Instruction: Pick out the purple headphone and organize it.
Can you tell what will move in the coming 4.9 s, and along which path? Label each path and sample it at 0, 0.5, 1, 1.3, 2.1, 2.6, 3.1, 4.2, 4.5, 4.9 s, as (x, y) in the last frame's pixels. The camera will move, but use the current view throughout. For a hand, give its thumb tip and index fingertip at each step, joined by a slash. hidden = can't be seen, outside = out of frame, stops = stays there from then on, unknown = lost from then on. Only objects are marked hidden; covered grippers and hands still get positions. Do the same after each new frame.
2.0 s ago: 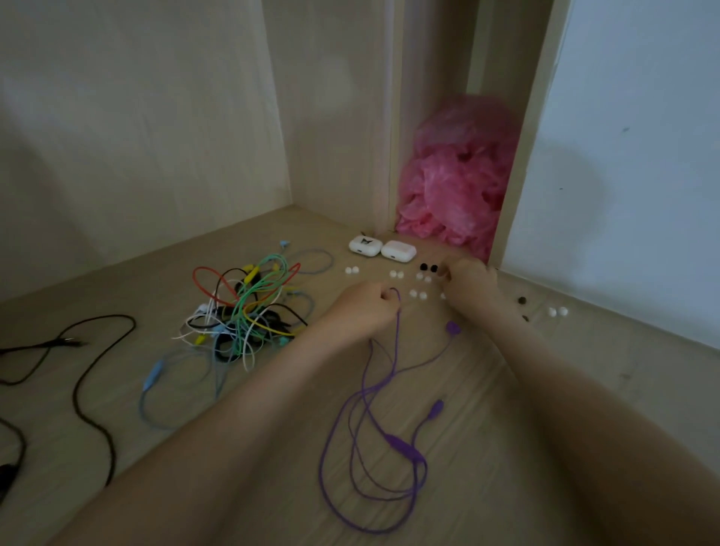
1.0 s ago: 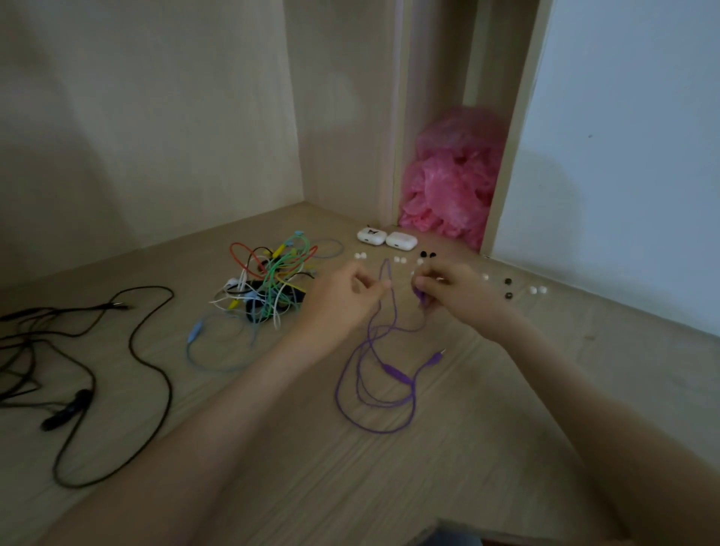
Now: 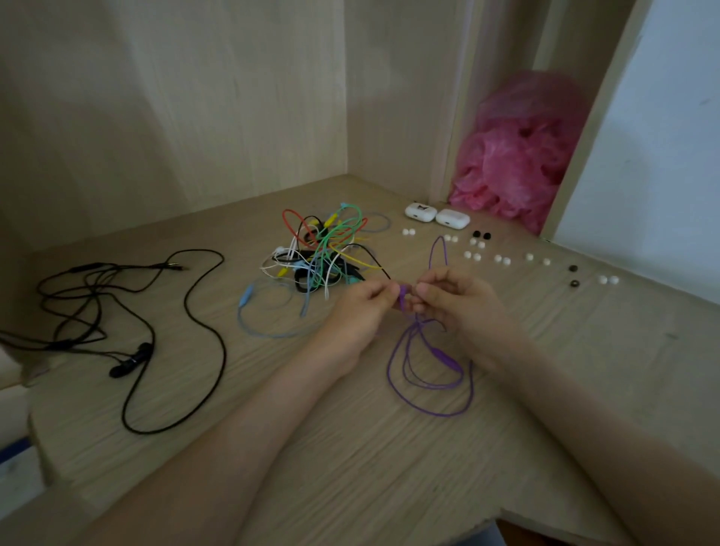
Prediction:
left hand: (398, 280)/(414, 283) (407, 286)/(416, 291) (405, 286)/(412, 296) (407, 289)/(408, 292) (413, 295)/(420, 296) (413, 299)/(417, 298) (408, 294)/(419, 301) (407, 297)/(412, 307) stops
right hand: (417, 287)/(419, 283) (420, 289)/(417, 283) (414, 292)/(412, 295) (412, 301)/(415, 295) (417, 290)/(415, 297) (418, 293)/(414, 300) (418, 290)/(412, 303) (417, 293)/(411, 303) (414, 298)/(409, 306) (415, 292)/(414, 300)

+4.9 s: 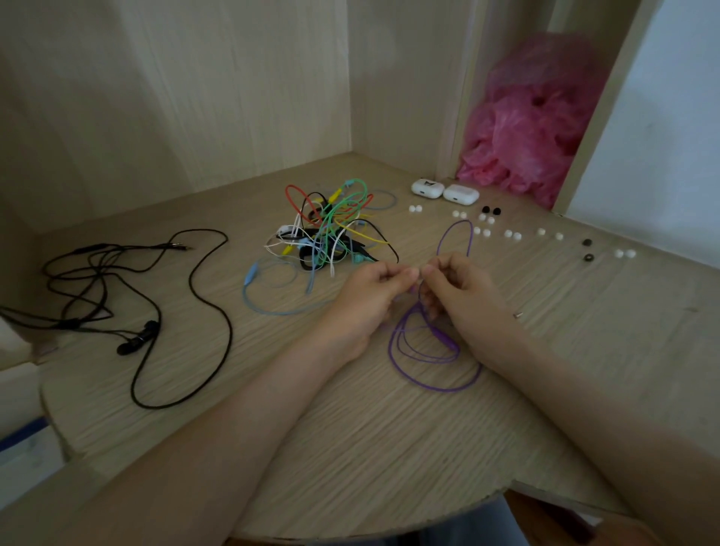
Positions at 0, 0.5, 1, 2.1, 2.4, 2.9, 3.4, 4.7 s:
purple wired earphones: (426, 322) (429, 322) (428, 326) (433, 285) (456, 315) (476, 316) (503, 337) (220, 286)
left hand: (416, 271)/(418, 277) (414, 268)/(417, 268) (413, 273)/(420, 279) (325, 240)/(328, 262) (388, 290)/(385, 313) (458, 301)/(413, 292) (476, 351)/(440, 336) (266, 190)/(251, 202)
right hand: (423, 267)/(422, 274) (425, 266)/(419, 265) (420, 268)/(418, 271) (499, 239)/(496, 245) (496, 248)/(481, 263) (474, 298)/(461, 226) (488, 303)/(485, 292) (308, 259)/(314, 258)

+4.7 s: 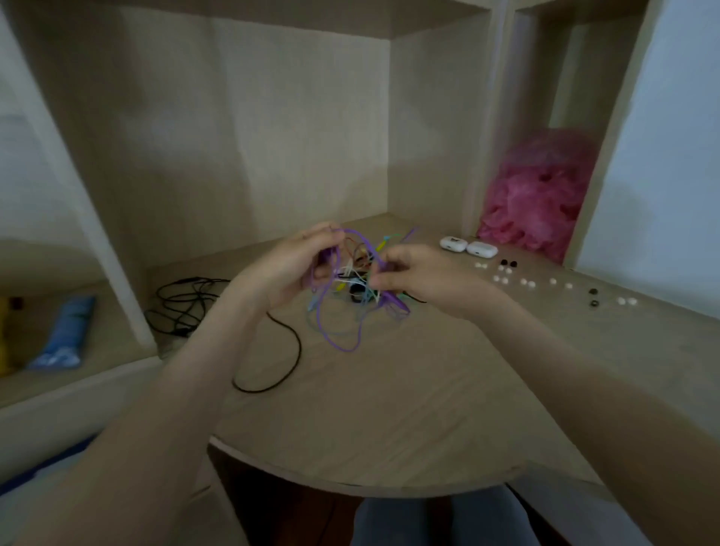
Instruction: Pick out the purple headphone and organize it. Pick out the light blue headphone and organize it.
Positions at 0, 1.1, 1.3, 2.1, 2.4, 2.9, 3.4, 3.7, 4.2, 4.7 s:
purple wired earphones: (351, 281) (233, 310) (245, 314) (207, 310) stops
light blue wired earphones: (338, 321) (338, 321) (338, 321) (365, 280) (375, 214) (373, 250) (364, 176) (382, 158) (377, 203) (409, 281)
tangled bunch of multicolored earphones: (358, 276) (358, 276) (358, 276) (374, 276) (376, 277) (378, 276) (375, 276) (376, 266) (379, 274) (394, 285)
left hand: (346, 238)/(339, 245) (243, 301)/(217, 291) (267, 309)/(274, 266) (371, 264)/(370, 287) (342, 182)/(359, 202) (362, 265)/(338, 245) (315, 132)/(332, 162) (338, 163)/(342, 172) (387, 254)/(374, 264) (415, 326)/(389, 265)
right hand: (371, 286)/(376, 285) (281, 275)/(281, 268) (299, 306)/(310, 305) (376, 257)/(381, 260) (389, 267)/(385, 267) (386, 247)/(387, 263) (394, 242)/(393, 242) (388, 213)/(386, 216) (387, 202)/(386, 204) (408, 276)/(416, 285)

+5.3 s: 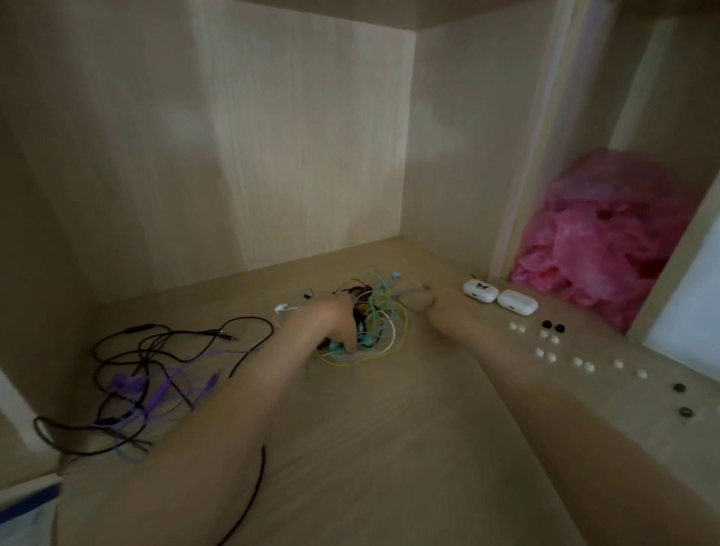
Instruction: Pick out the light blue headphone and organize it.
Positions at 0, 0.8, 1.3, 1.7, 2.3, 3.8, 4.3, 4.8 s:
light blue wired earphones: (411, 295) (398, 240) (372, 219) (371, 226) (397, 245) (371, 360) (442, 415) (483, 447)
tangled bunch of multicolored earphones: (366, 321) (360, 336) stops
left hand: (355, 349)/(346, 304) (430, 250)/(410, 238) (360, 171)/(377, 198) (332, 190)/(329, 220) (425, 276)/(402, 258) (370, 270)/(379, 308) (362, 387)/(362, 399) (536, 412)/(528, 438)
right hand: (431, 298)/(427, 289) (410, 198)/(404, 199) (374, 256)/(369, 258) (432, 265)/(427, 282) (411, 253)/(411, 234) (447, 429)/(437, 424) (537, 376)/(526, 400) (529, 373)/(515, 398)

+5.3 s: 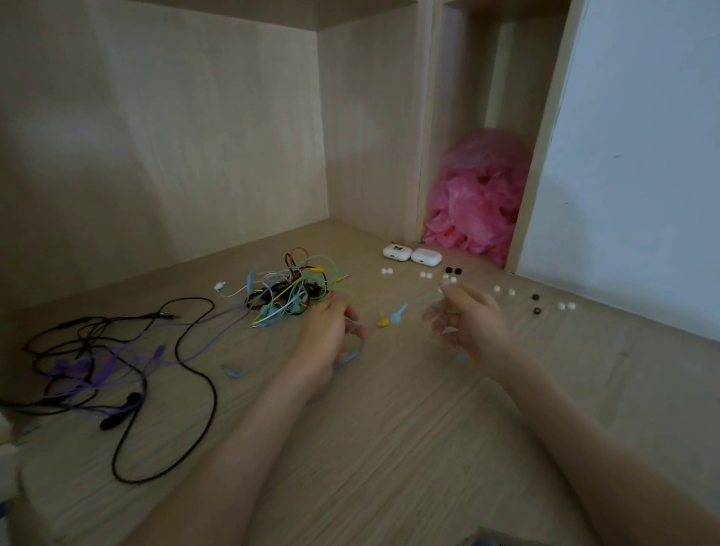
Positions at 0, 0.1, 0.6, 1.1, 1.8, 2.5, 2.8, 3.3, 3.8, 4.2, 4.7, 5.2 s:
light blue wired earphones: (354, 352) (355, 356) (383, 340) (360, 356) (316, 348) (313, 323) (282, 348) (313, 351) stops
white silicone ear tip: (451, 292) (451, 292) (451, 292) (451, 292) (451, 292) (427, 303) (417, 307) (400, 314) (403, 309) (405, 313) (399, 316) (395, 309)
left hand: (344, 304)/(355, 317) (345, 320)/(355, 323) (387, 318)/(370, 354) (330, 336)/(327, 340) (449, 366)/(443, 344) (407, 305)/(413, 294) (399, 310)/(406, 301) (391, 319)/(402, 315) (398, 318)/(409, 312) (398, 318)/(410, 316) (395, 317)/(407, 321) (391, 311)/(401, 306)
right hand: (439, 280)/(440, 299) (455, 274)/(455, 291) (480, 285)/(465, 291) (454, 317)/(439, 318) (444, 358)/(448, 349) (457, 285)/(452, 282) (442, 278)/(436, 273) (403, 317)/(398, 317) (405, 313)/(397, 314) (406, 314)/(398, 319) (402, 313)/(398, 321) (399, 308)/(401, 311)

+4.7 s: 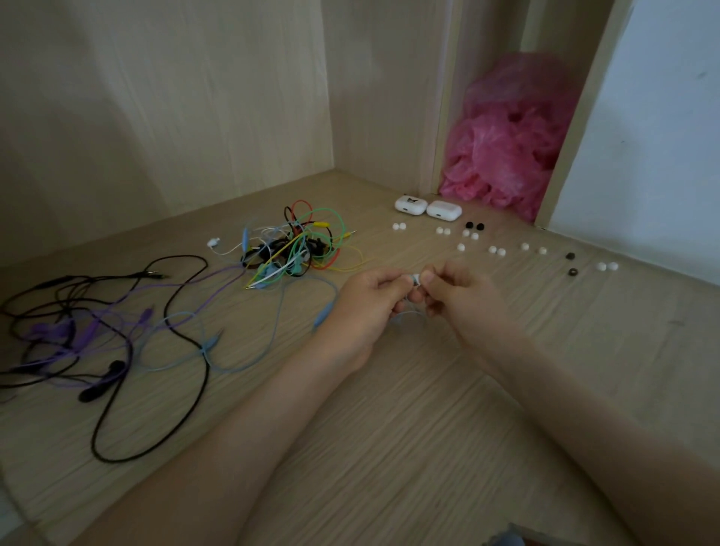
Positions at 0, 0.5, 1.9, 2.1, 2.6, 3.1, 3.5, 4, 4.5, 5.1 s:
light blue wired earphones: (322, 315) (321, 315) (318, 317) (319, 317) (321, 315) (321, 314) (301, 315) (285, 308) (289, 294) (287, 295)
left hand: (411, 278)/(425, 283) (407, 271)/(419, 266) (411, 276)/(425, 278) (409, 278)/(424, 281) (409, 276)/(420, 277) (407, 272)/(422, 267) (407, 260)/(410, 266) (370, 243)/(389, 254) (409, 229)/(424, 235) (384, 246)/(397, 248)
right hand: (419, 274)/(414, 283) (416, 268)/(418, 272) (420, 275)/(407, 281) (418, 276)/(404, 283) (421, 276)/(417, 283) (423, 268)/(422, 272) (400, 298)/(390, 275) (407, 271)/(399, 269) (419, 239)/(427, 242) (471, 241)/(469, 239)

